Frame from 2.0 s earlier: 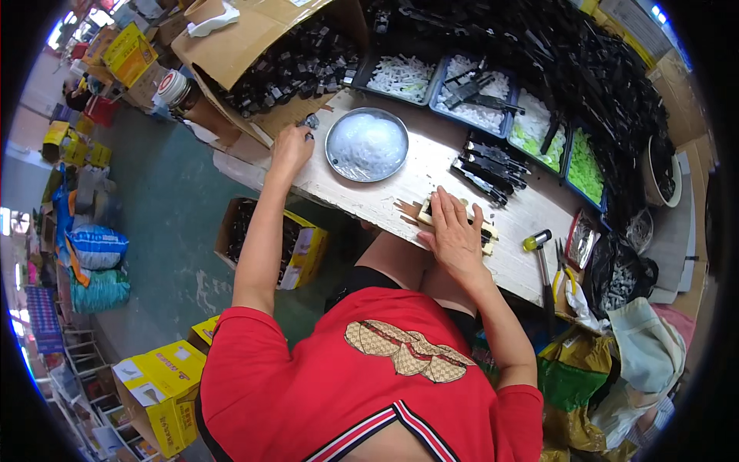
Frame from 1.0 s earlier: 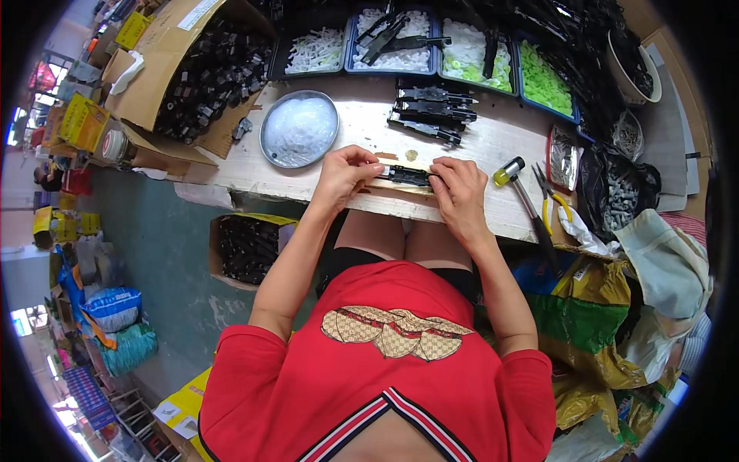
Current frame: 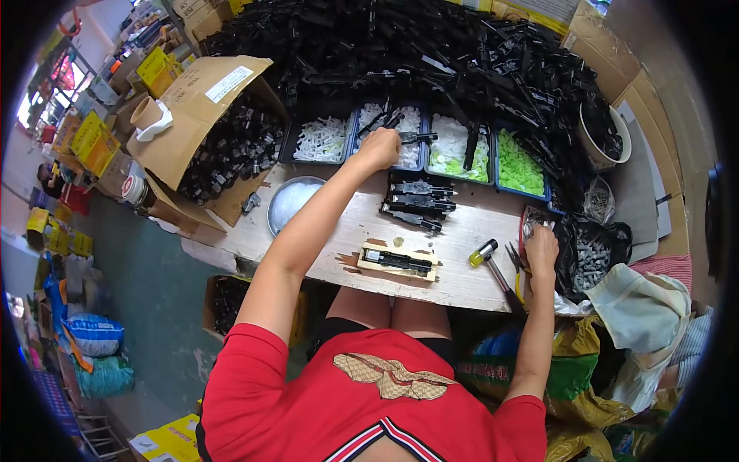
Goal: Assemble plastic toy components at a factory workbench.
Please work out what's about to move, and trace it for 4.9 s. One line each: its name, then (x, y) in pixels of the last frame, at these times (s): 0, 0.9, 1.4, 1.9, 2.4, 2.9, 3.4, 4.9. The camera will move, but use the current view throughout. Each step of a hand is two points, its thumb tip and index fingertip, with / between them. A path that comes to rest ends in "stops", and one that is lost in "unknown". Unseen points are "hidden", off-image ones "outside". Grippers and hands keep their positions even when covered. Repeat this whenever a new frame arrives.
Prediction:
small white plastic gear: hidden (404, 235) (399, 251) (389, 246) (386, 256) hidden hidden hidden
left hand: (395, 159)/(393, 151) (402, 235)/(406, 227) (398, 255)/(402, 230) (385, 251)/(391, 240) (376, 244)/(378, 233) (382, 255)/(382, 243) (434, 177)/(437, 174) (398, 243)/(401, 236)
right hand: (537, 236)/(534, 235) (463, 231)/(461, 231) (405, 247)/(405, 245) (399, 252)/(399, 245) (398, 256)/(400, 252) (394, 256)/(393, 251) (454, 248)/(456, 244) (411, 234)/(414, 229)

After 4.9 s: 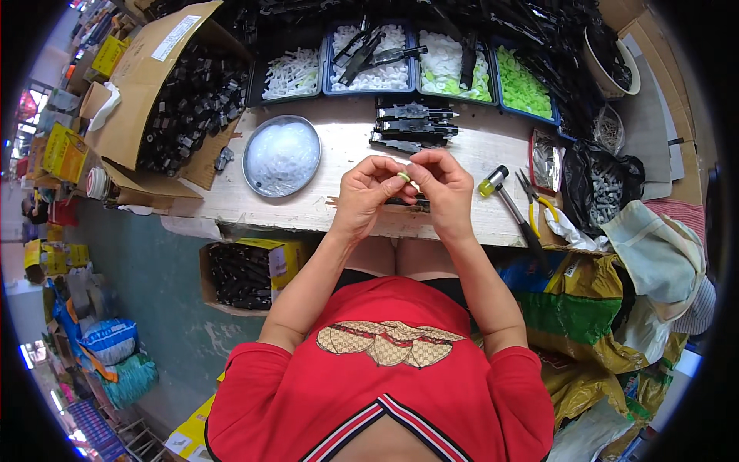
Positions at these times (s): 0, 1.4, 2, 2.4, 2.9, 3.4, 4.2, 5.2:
small green plastic gear: (408, 180) (404, 189) (395, 192) (397, 193) (393, 196) hidden hidden hidden
small white plastic gear: hidden hidden hidden hidden hidden hidden (416, 200) (401, 198)
left hand: (397, 177)/(399, 168) (396, 192)/(399, 185) (380, 193)/(379, 185) (388, 199)/(385, 192) (424, 84)/(426, 82) (463, 64)/(462, 62) (411, 211)/(420, 198) (392, 204)/(397, 197)
right hand: (412, 165)/(415, 160) (411, 181)/(406, 174) (409, 199)/(409, 193) (413, 200)/(412, 196) (545, 170)/(546, 169) (554, 169)/(553, 163) (441, 175)/(440, 174) (412, 202)/(408, 196)

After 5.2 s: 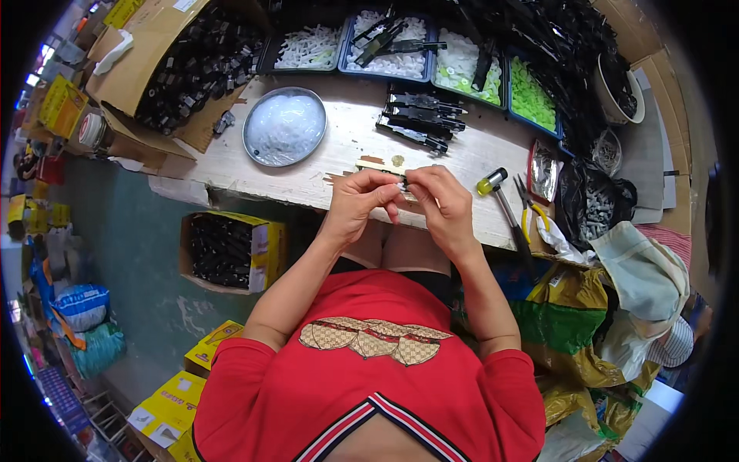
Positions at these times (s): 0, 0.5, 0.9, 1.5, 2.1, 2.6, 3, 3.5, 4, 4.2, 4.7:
small white plastic gear: (402, 184) (385, 178) (382, 177) hidden hidden hidden hidden hidden hidden hidden hidden
left hand: (392, 188)/(398, 182) (370, 168)/(373, 158) (380, 189)/(386, 172) (384, 182)/(386, 179) (384, 182)/(386, 181) (387, 185)/(390, 182) (383, 189)/(389, 170) (385, 193)/(394, 174) (388, 188)/(390, 173) (387, 191)/(389, 174) (383, 188)/(383, 176)
right hand: (412, 189)/(409, 182) (403, 187)/(402, 182) (398, 183)/(398, 176) (406, 187)/(409, 183) (404, 186)/(407, 185) (414, 178)/(419, 178) (429, 181)/(432, 180) unknown

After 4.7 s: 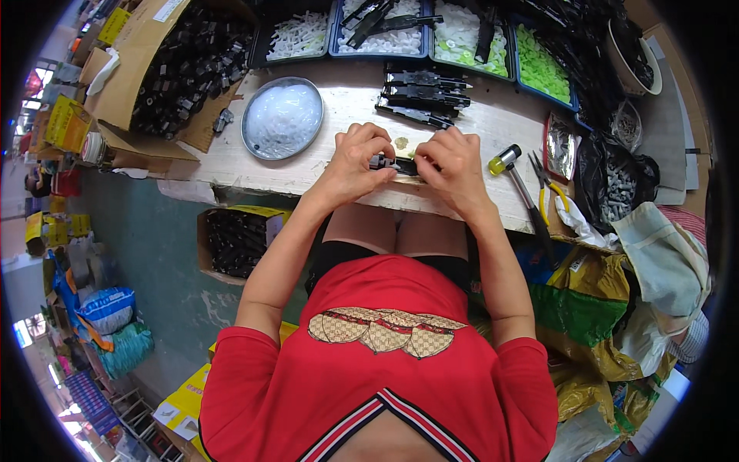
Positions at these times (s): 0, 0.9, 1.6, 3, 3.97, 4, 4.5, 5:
left hand: (388, 173)/(387, 161) (391, 174)/(392, 163) (384, 167)/(385, 159) (396, 171)/(397, 163) (248, 104)/(244, 96) (233, 107)/(228, 98) (247, 87)/(238, 78) (279, 45)/(275, 38)
right hand: (419, 159)/(423, 157) (410, 169)/(411, 165) (412, 166)/(415, 164) (472, 152)/(473, 150) (608, 183)/(610, 183) stops

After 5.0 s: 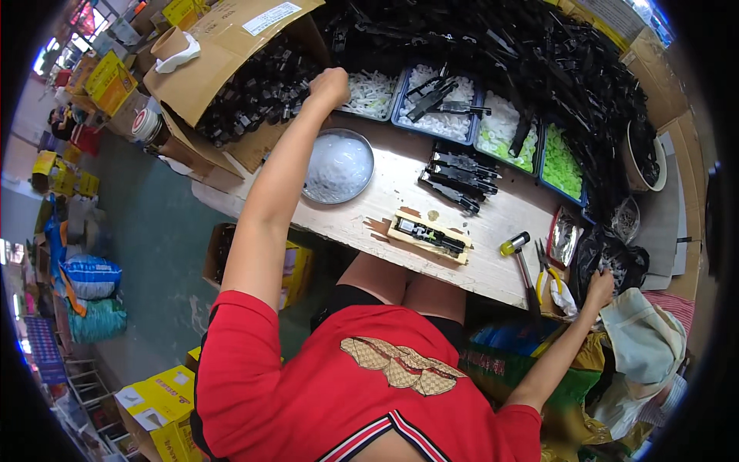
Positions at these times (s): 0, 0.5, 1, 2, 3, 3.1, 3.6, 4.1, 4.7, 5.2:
white plastic plunger rod: hidden (349, 85) (365, 171) (387, 184) (421, 225) (424, 227) (437, 234) stops
small grey plastic cylinder: hidden hidden (604, 262) (480, 238) (437, 233) (439, 234) (457, 244) stops
left hand: (341, 93)/(339, 84) (344, 93)/(342, 93) (358, 175)/(365, 172) (381, 178)/(385, 174) (423, 214)/(427, 214) (427, 216)/(432, 217) (424, 239)/(428, 225) (424, 241)/(427, 227) (425, 241)/(426, 234) (425, 239)/(425, 236)
right hand: (598, 271)/(603, 272) (595, 270)/(605, 267) (600, 262)/(607, 259) (487, 239)/(489, 230) (449, 247)/(449, 239) (452, 247)/(454, 237) (467, 252)/(466, 245) (459, 251)/(459, 243) (460, 251)/(459, 244) (459, 245)/(466, 248)

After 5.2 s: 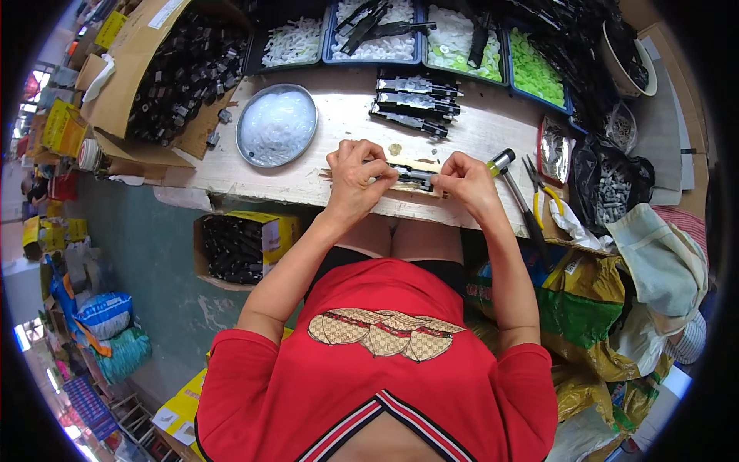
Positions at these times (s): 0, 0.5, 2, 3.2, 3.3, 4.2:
yellow-headed mallet: (518, 193) (518, 193) (518, 193) (470, 206) (461, 209) (439, 167)
long black plastic cover half: (478, 43) (475, 48) (383, 175) (398, 178) (393, 174) (381, 177)
left hand: (392, 181)/(390, 178) (390, 187)/(388, 183) (366, 181)/(380, 159) (361, 179)/(396, 178) (362, 176)/(397, 174) (363, 182)/(372, 153)
right hand: (433, 180)/(442, 182) (487, 55)/(472, 41) (409, 174)/(411, 154) (441, 189)/(453, 189) (430, 191)/(442, 193) (407, 153)/(416, 154)

